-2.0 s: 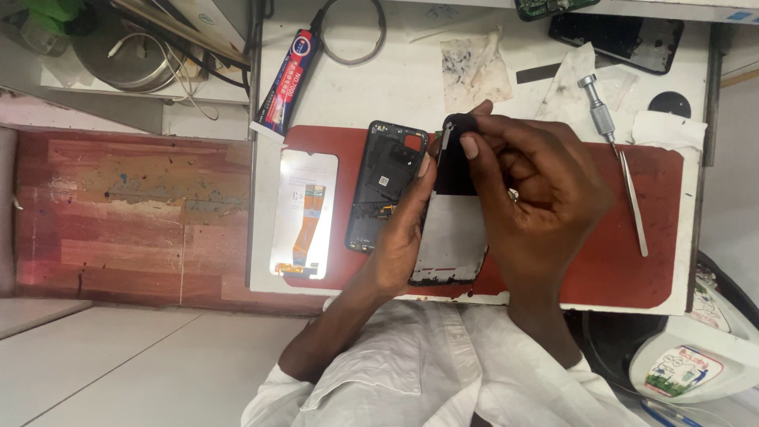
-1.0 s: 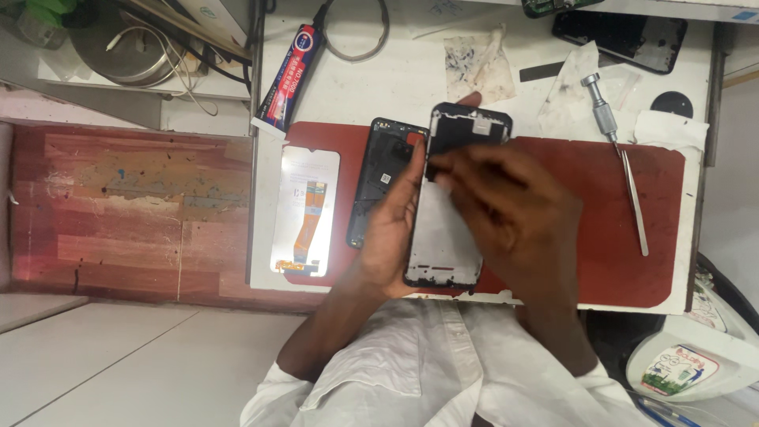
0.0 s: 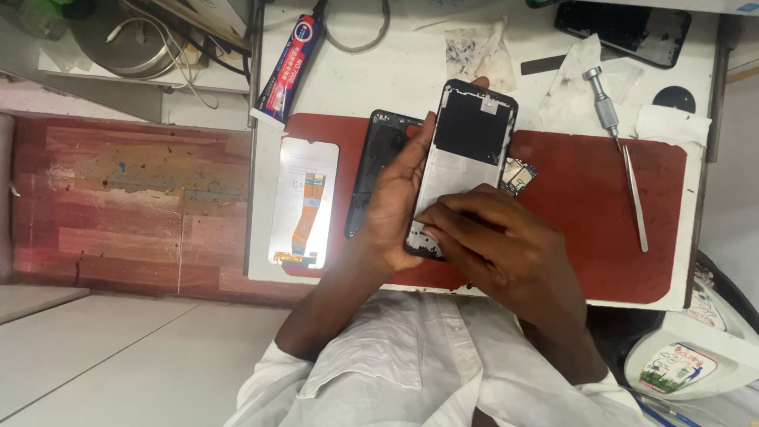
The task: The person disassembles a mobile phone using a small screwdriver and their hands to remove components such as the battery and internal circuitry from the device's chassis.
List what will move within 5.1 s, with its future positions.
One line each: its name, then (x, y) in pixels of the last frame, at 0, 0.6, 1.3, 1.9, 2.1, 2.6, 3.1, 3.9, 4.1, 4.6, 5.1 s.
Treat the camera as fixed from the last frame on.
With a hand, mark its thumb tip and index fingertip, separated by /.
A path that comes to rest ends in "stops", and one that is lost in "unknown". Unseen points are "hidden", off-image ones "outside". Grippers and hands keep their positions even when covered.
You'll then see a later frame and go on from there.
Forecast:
black and silver phone chassis: (460, 173) (462, 170) (463, 165) (465, 160) (462, 162) (459, 160) (455, 155) stops
small dark scraper blade: (421, 221) (423, 221) (427, 205) (429, 201) (424, 203) (421, 204) (423, 200) (412, 223) (413, 220) (416, 212) (415, 219)
left hand: (425, 123)/(477, 118) (422, 124)/(471, 126) (416, 122)/(467, 118) (412, 116)/(473, 123) (407, 120)/(465, 121) (404, 117)/(462, 115) (405, 105)/(478, 105) (401, 105)/(474, 102) (402, 100)/(485, 111) (396, 100)/(477, 107) (399, 102)/(476, 104)
right hand: (431, 234)/(430, 211) (435, 232)/(431, 212) (435, 220)/(435, 198) (441, 215)/(441, 192) (435, 216)/(435, 195) (432, 219)/(432, 197) (434, 214)/(432, 192) (428, 238)/(419, 214) (432, 247)/(417, 227) (426, 224)/(426, 197) (431, 241)/(419, 218)

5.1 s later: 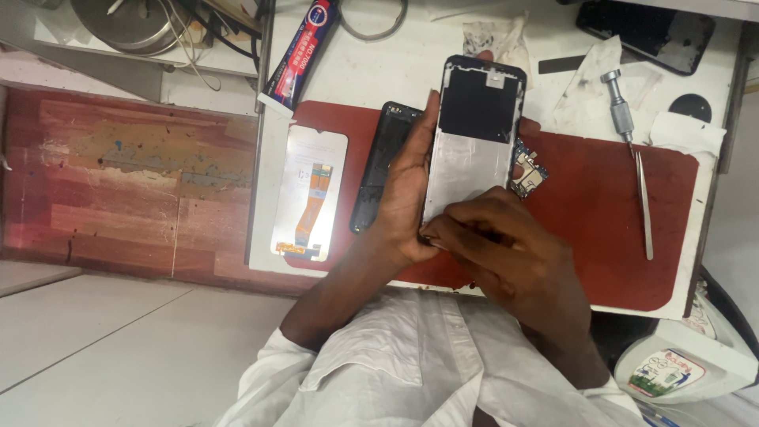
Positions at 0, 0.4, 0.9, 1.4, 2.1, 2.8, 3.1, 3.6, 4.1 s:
black and silver phone chassis: (473, 153) (470, 152) (466, 154) (430, 138) (470, 218) (482, 203) (482, 204) (472, 200) (475, 200)
small dark scraper blade: (433, 217) (432, 223) (430, 229) hidden hidden (481, 137) (476, 141) (455, 164) (486, 142)
left hand: (423, 98)/(502, 104) (419, 94)/(505, 108) (413, 98)/(494, 99) (371, 131)/(422, 94) (477, 183)/(533, 147) (448, 129)/(517, 107) (448, 128)/(519, 118) (442, 135)/(496, 114) (455, 118)/(523, 111)
right hand: (447, 241)/(437, 217) (445, 230)/(441, 210) (448, 237)/(441, 215) (515, 167)/(518, 159) (560, 137)/(561, 133) (488, 154)/(512, 128) (485, 153)/(503, 133) (464, 185)/(466, 164) (494, 155)/(507, 131)

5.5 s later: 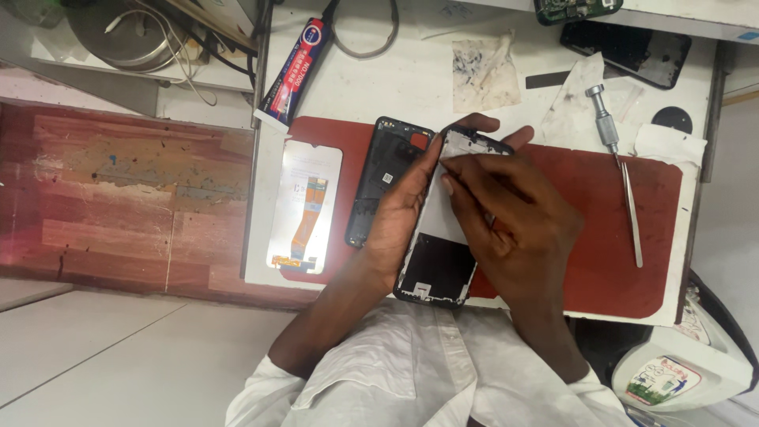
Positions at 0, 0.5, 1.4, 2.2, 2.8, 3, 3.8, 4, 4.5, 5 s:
black and silver phone chassis: (453, 216) (461, 221) (461, 221) (454, 214) (451, 203) (441, 196) (454, 212) (461, 210) (465, 208) (468, 206)
small dark scraper blade: (446, 166) (460, 162) (458, 168) (446, 169) (429, 182) (411, 218) (436, 178) (454, 160) (459, 161) (457, 167)
left hand: (434, 136)/(489, 137) (446, 147)/(506, 136) (439, 147)/(490, 145) (432, 135)/(474, 136) (424, 134)/(474, 126) (416, 119)/(462, 118) (429, 135)/(475, 137) (431, 139)/(487, 131) (441, 134)/(500, 137) (433, 134)/(488, 126)
right hand: (453, 183)/(460, 162) (467, 174)/(478, 154) (466, 183)/(476, 159) (453, 185)/(462, 164) (439, 198)/(443, 178) (423, 232)/(418, 214) (447, 190)/(450, 166) (457, 180)/(461, 160) (458, 184)/(465, 165) (462, 183)/(471, 159)

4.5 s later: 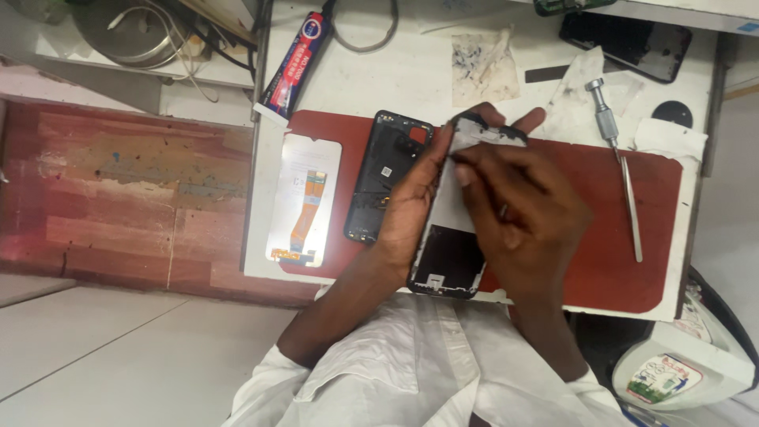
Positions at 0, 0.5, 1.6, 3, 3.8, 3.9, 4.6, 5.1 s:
left hand: (440, 131)/(498, 133) (432, 131)/(486, 122) (431, 141)/(482, 133) (437, 137)/(487, 140) (437, 148)/(488, 139) (437, 147)/(483, 135) (438, 157)/(479, 145) (454, 140)/(505, 143)
right hand: (457, 181)/(464, 162) (461, 179)/(470, 156) (457, 168)/(467, 150) (468, 173)/(476, 154) (473, 170)/(484, 148) (474, 171)/(485, 148) (473, 177)/(484, 155) (473, 179)/(481, 159)

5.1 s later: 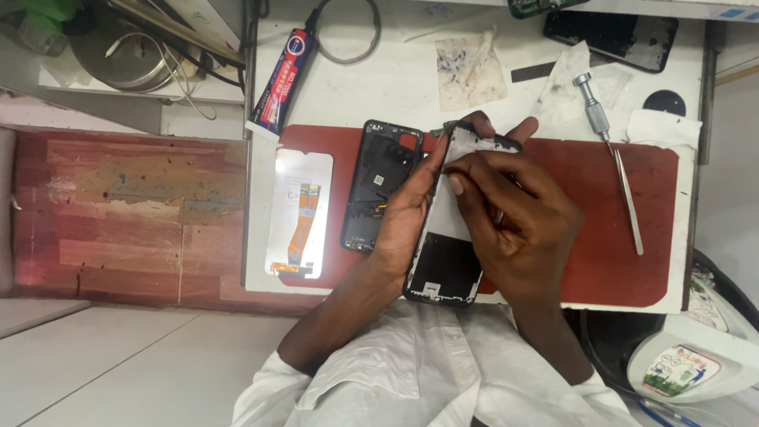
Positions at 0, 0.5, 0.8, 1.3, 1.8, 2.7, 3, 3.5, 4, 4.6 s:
small dark scraper blade: (449, 170) (449, 166) (447, 164) (449, 162) (438, 166) (435, 168) (425, 193) (435, 179) stops
left hand: (436, 143)/(485, 144) (434, 144)/(491, 139) (434, 145)/(484, 141) (426, 154)/(472, 148) (424, 142)/(474, 143) (420, 141)/(460, 145) (413, 148)/(452, 143) (423, 138)/(489, 135) (419, 146)/(464, 149) (422, 136)/(480, 135)
right hand: (455, 181)/(461, 160) (456, 180)/(464, 158) (454, 179)/(462, 156) (455, 177)/(463, 153) (446, 178)/(453, 162) (443, 183)/(448, 163) (431, 202)/(433, 183) (444, 191)/(447, 166) stops

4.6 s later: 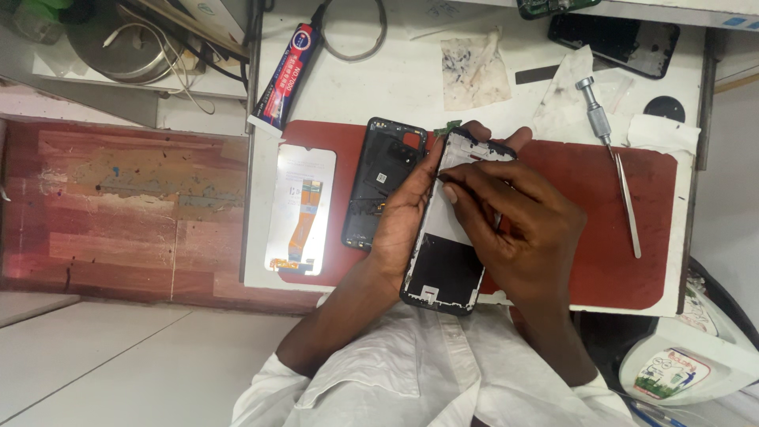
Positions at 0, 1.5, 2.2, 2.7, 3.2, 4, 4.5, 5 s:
black and silver phone chassis: (457, 221) (462, 214) (461, 217) (459, 218) (462, 214) (461, 224) (467, 227) (474, 228)
small dark scraper blade: (445, 178) (440, 193) (438, 190) (438, 186) (446, 185) (442, 195) (442, 209) (460, 189)
left hand: (433, 134)/(493, 135) (434, 137)/(477, 138) (431, 138)/(474, 140) (428, 139)/(486, 126) (431, 140)/(482, 135) (433, 147)/(476, 146) (442, 151)/(480, 151) (449, 158)/(493, 158)
right hand: (451, 190)/(459, 168) (448, 207)/(449, 185) (448, 204)/(453, 182) (449, 198)/(453, 176) (453, 197)/(458, 173) (452, 203)/(453, 181) (463, 205)/(460, 187) (470, 201)/(476, 180)

